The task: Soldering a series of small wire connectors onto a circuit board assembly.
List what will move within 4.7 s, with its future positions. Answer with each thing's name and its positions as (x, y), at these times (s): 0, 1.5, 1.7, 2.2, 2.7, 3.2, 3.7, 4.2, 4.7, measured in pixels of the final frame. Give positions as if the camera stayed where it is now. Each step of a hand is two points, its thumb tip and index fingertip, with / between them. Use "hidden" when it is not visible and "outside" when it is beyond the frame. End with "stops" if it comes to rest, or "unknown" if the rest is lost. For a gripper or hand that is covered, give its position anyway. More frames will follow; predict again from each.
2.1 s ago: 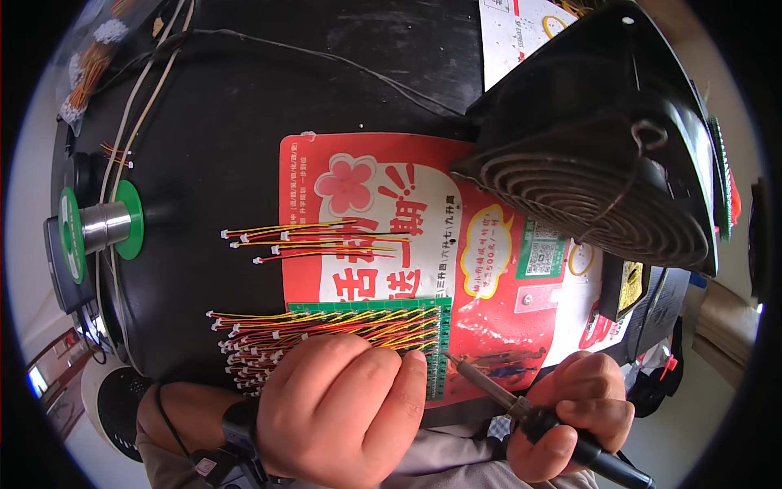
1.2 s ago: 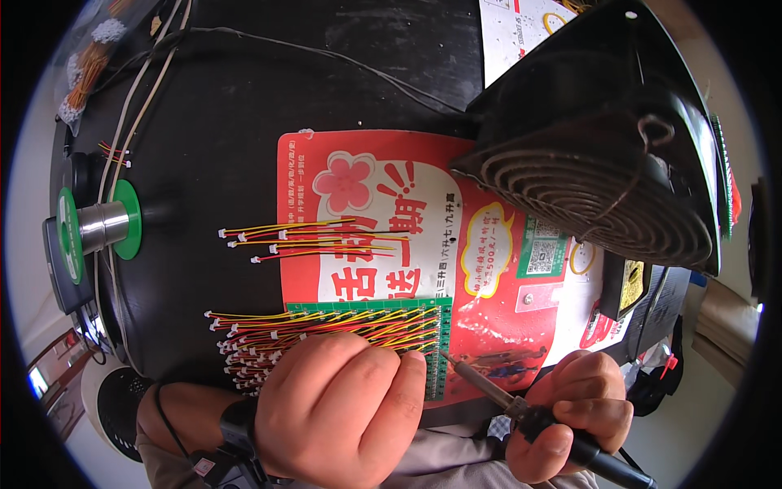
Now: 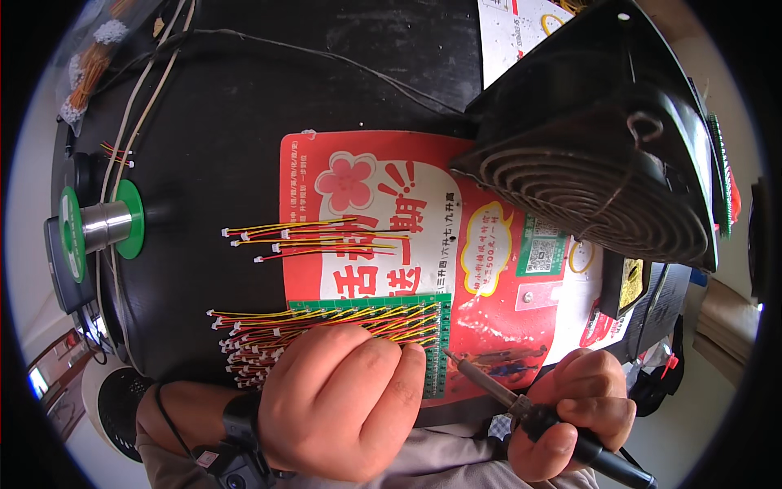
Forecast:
soldering iron: (538, 419) (548, 422) (557, 419) (570, 414) (597, 425) (547, 430) (536, 424) (527, 424) (530, 426)
red and yellow connector wire: (282, 225) (282, 225) (282, 225) (283, 215) (188, 326) (326, 423) (387, 397) (410, 345) (408, 342)
left hand: (393, 362)/(410, 349) (390, 357)/(407, 346) (397, 362)/(419, 350) (217, 238)/(228, 214) (194, 364)/(210, 350) (378, 405)/(379, 399) (394, 386)/(428, 388) (395, 371)/(421, 354) (392, 375)/(414, 350)
right hand: (549, 438)/(570, 407) (568, 448)/(580, 409) (583, 443)/(585, 408) (580, 452)/(599, 392) outside/(623, 404) (555, 459)/(573, 413) (536, 449)/(557, 410) (530, 446)/(554, 413) unknown

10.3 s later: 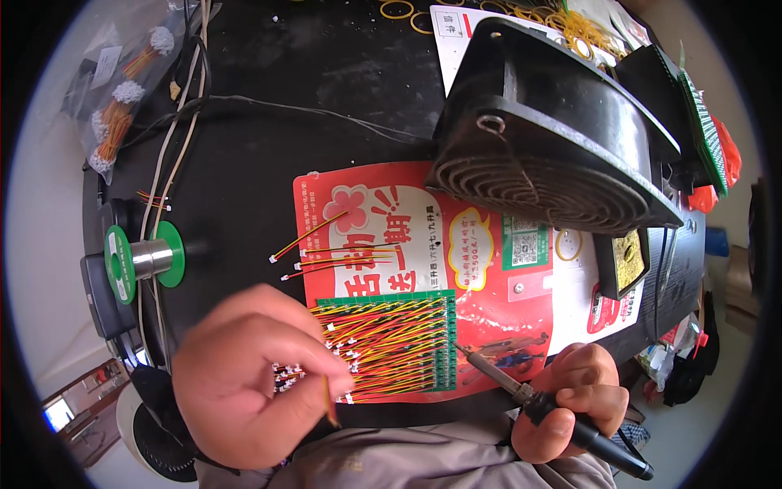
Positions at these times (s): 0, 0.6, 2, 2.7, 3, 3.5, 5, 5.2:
red and yellow connector wire: (328, 394) (397, 391) (420, 351) (419, 350) (419, 351) (417, 351) (419, 361) (418, 360)
left hand: (335, 372)/(316, 364) (393, 386)/(411, 373) (410, 381)/(430, 355) (410, 381)/(424, 352) (413, 382)/(427, 354) (410, 378)/(426, 353) (409, 377)/(430, 363) (410, 377)/(429, 363)
right hand: (549, 418)/(567, 394) (548, 424)/(570, 399) (533, 421)/(556, 400) (552, 417)/(569, 394) (548, 416)/(566, 394) (543, 413)/(559, 392) (520, 428)/(550, 406) (523, 429)/(550, 408)

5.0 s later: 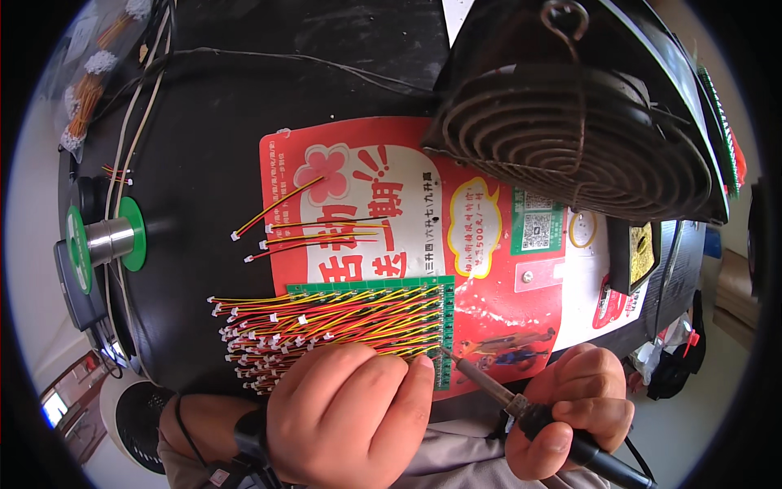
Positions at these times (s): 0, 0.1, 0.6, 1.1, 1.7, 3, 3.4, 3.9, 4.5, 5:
soldering iron: (534, 418) (532, 418) (545, 429) (534, 423) (528, 422) (522, 425) (542, 428) (559, 420) (709, 347) (670, 286)
red and yellow connector wire: (277, 203) (277, 203) (277, 203) (277, 203) (277, 203) (277, 203) (277, 203) (277, 203) (246, 223) (353, 376)
left hand: (398, 374)/(423, 360) (399, 375)/(421, 360) (401, 377)/(422, 359) (409, 368)/(426, 356) (398, 370)/(415, 357) (400, 371)/(416, 355) (400, 370)/(415, 352) (249, 281)/(251, 248) (201, 256)/(211, 234) (375, 404)/(354, 392)
right hand: (525, 440)/(556, 412) (527, 440)/(555, 414) (563, 449)/(577, 419) (548, 442)/(562, 418) (534, 444)/(552, 418) (517, 456)/(550, 424) (551, 459)/(575, 417) (575, 475)/(589, 408) (680, 351)/(715, 331) (665, 289)/(695, 272)

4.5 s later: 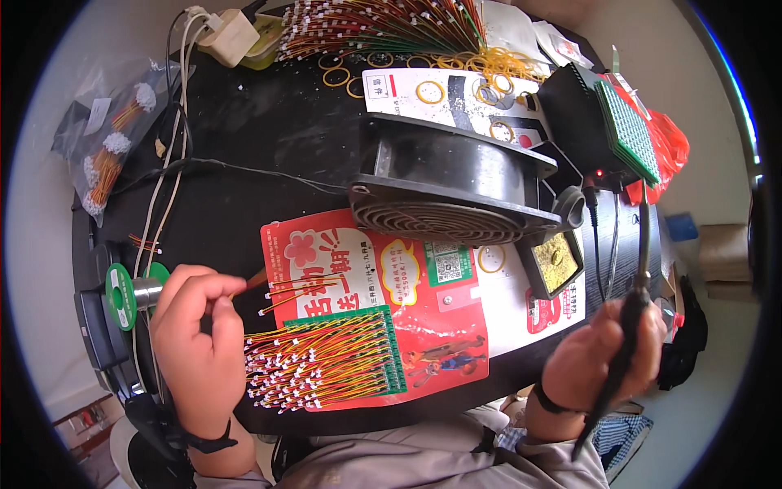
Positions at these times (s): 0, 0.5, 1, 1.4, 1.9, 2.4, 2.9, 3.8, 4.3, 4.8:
soldering iron: (633, 315) (590, 280) (493, 405) (494, 397) (481, 400) (480, 404) (473, 402) (471, 401) (463, 399) (469, 404)
red and yellow connector wire: (254, 281) (331, 373) (402, 402) (405, 384) (395, 386) (378, 364) stops
left hand: (223, 304)/(231, 288) (347, 391)/(332, 383) (375, 406)/(386, 392) (373, 393)/(380, 375) (366, 386)/(378, 376) (366, 382)/(376, 366) stops
right hand: (598, 326)/(637, 301) (586, 284)/(614, 261) (490, 440)/(508, 394) (504, 429)/(520, 381) (483, 426)/(504, 390) (480, 427)/(502, 396) (473, 424)/(497, 394) (485, 415)/(498, 384) (475, 411)/(493, 389) (481, 416)/(497, 391)

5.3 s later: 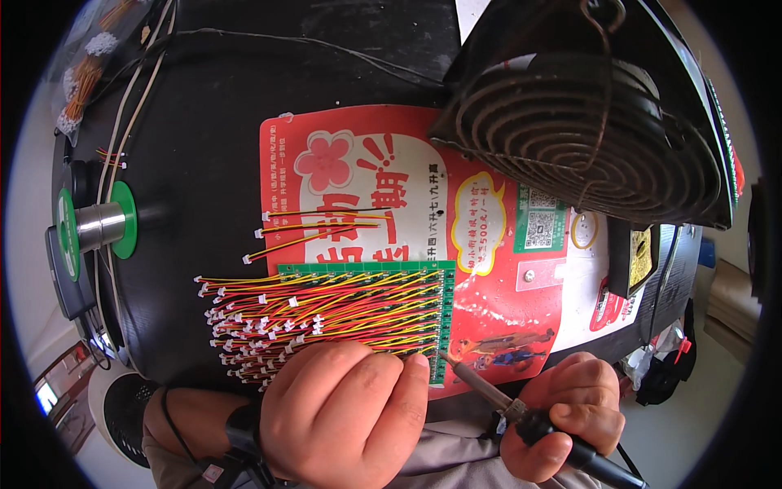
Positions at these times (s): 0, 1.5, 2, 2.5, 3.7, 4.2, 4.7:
soldering iron: (534, 425) (528, 424) (528, 424) (534, 425) (544, 427) (542, 424) (551, 420)
red and yellow connector wire: (301, 241) (301, 241) (301, 241) (301, 241) (301, 241) (303, 241) (352, 440)
left hand: (392, 374)/(418, 358) (397, 369)/(415, 355) (396, 373)/(417, 355) (394, 375)/(414, 356) (352, 358)/(368, 346) (244, 268)/(239, 254) (346, 405)/(342, 407)
right hand: (553, 444)/(567, 413) (546, 441)/(564, 415) (543, 445)/(563, 415) (546, 450)/(564, 418) (556, 459)/(569, 414) (553, 455)/(568, 411) (559, 460)/(578, 401)

